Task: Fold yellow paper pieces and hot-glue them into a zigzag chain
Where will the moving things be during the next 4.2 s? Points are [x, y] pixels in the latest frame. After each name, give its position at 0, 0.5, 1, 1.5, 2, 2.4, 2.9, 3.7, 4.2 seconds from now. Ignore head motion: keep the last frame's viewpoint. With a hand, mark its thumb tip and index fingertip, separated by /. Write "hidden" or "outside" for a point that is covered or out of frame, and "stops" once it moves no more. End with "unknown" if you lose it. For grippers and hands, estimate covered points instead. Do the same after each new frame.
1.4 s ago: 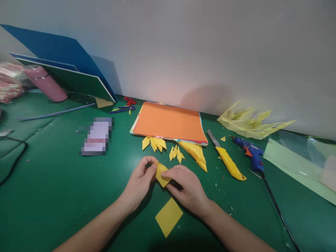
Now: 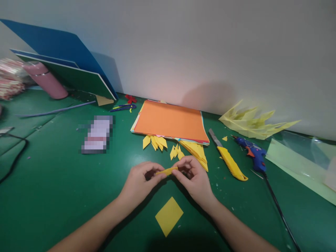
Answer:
left hand: [165, 173]/[163, 174] [164, 173]/[162, 177] [163, 173]/[166, 174] [160, 174]/[163, 179] [159, 174]/[162, 178] [150, 168]/[159, 172] [161, 174]/[161, 177] [154, 183]/[158, 185] [158, 181]/[157, 182]
right hand: [174, 170]/[178, 168] [174, 170]/[181, 164] [174, 169]/[179, 166] [169, 173]/[163, 176] [169, 176]/[160, 176] [169, 177]/[161, 176] [168, 178]/[161, 176] [173, 179]/[166, 177] [173, 179]/[172, 184]

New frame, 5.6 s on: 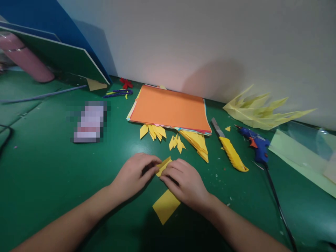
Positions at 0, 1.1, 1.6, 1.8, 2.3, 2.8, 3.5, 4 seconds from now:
small yellow paper piece: [163, 167] [164, 167] [165, 167] [165, 167] [165, 166] [165, 167] [166, 170] [170, 170]
left hand: [157, 166]/[161, 165] [157, 171]/[158, 174] [158, 171]/[159, 173] [157, 171]/[159, 173] [156, 171]/[159, 173] [156, 171]/[160, 172] [158, 168]/[162, 171] [158, 175]/[167, 172]
right hand: [161, 175]/[162, 180] [161, 173]/[164, 177] [162, 178]/[160, 177] [162, 178]/[160, 178] [163, 178]/[159, 177] [163, 179]/[160, 177] [168, 170]/[164, 167] [171, 167]/[164, 158]

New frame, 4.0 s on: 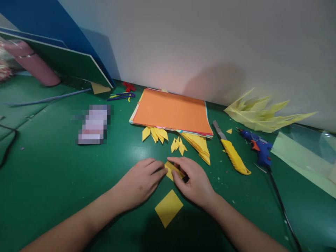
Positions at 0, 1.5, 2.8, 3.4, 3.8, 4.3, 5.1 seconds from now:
small yellow paper piece: [172, 172] [173, 172] [173, 178] stops
right hand: [173, 169]/[166, 160] [173, 165]/[166, 158] [174, 166]/[170, 169] [173, 168]/[168, 171] [171, 169]/[168, 172] stops

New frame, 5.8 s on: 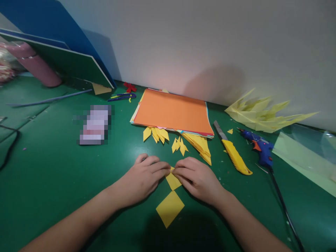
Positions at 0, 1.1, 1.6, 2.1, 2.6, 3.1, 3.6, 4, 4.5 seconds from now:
right hand: [176, 173]/[171, 175] [175, 168]/[172, 167] [175, 167]/[172, 169] [173, 167]/[172, 168] [174, 169]/[170, 172] [173, 171]/[170, 173] [173, 172]/[171, 173] [173, 172]/[170, 174] [178, 170]/[187, 182]

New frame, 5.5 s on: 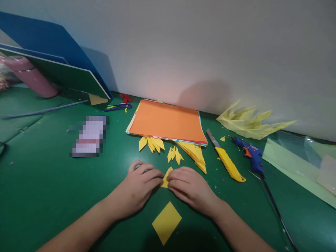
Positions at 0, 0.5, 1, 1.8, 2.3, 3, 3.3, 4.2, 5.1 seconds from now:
left hand: [154, 181]/[164, 185] [156, 182]/[166, 188] [164, 183]/[164, 187] [163, 183]/[168, 190] [159, 185]/[165, 191] [161, 187]/[169, 191] [158, 188]/[170, 189] [155, 194]/[174, 189] [159, 193]/[176, 191]
right hand: [169, 187]/[166, 190] [169, 190]/[165, 189] [167, 181]/[169, 186] [168, 178]/[169, 185] [169, 178]/[169, 184] [178, 177]/[172, 181] [184, 171]/[174, 167] [176, 172]/[172, 171] [174, 168]/[171, 173]

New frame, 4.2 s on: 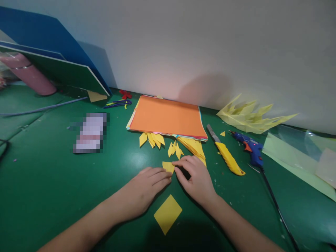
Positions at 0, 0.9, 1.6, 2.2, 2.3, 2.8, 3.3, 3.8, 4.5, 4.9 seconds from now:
right hand: [176, 167]/[172, 165] [174, 163]/[171, 167] [174, 167]/[168, 162] [172, 166]/[170, 170] [172, 166]/[170, 169] [171, 168]/[169, 171] [170, 169]/[169, 173] [171, 170]/[169, 173] [174, 171]/[170, 174] [175, 169]/[171, 171]

